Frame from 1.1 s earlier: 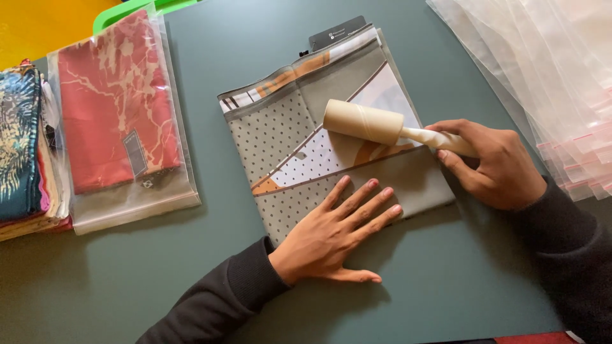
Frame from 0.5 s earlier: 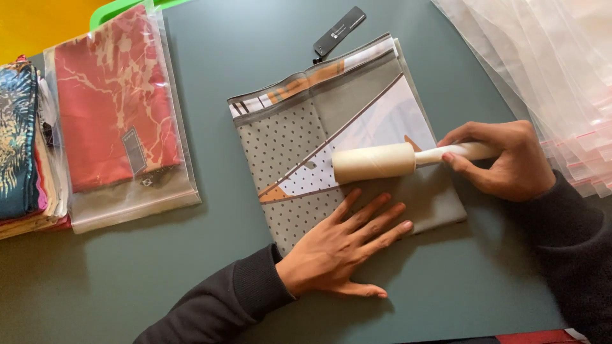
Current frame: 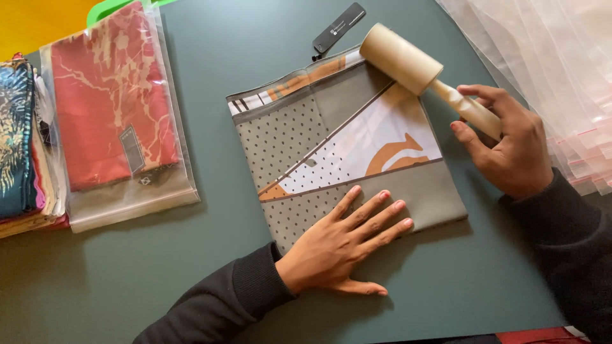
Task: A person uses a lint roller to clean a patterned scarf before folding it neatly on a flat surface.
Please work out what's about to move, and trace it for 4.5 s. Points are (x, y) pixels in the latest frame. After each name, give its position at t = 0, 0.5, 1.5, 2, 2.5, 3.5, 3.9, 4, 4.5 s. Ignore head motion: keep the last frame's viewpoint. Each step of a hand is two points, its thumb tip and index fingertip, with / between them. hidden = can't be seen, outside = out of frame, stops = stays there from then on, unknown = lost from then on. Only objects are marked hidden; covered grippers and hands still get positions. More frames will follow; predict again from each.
cream lint roller: (423, 75) (390, 173) (388, 162) (419, 67) (403, 84) (393, 98) (426, 64) (420, 68) (399, 88)
right hand: (458, 122)/(463, 92) (446, 170)/(438, 158) (441, 163)/(435, 150) (463, 117)/(458, 89) (458, 120)/(449, 100) (452, 129)/(442, 108) (471, 110)/(468, 85) (468, 112)/(465, 87) (450, 124)/(444, 102)

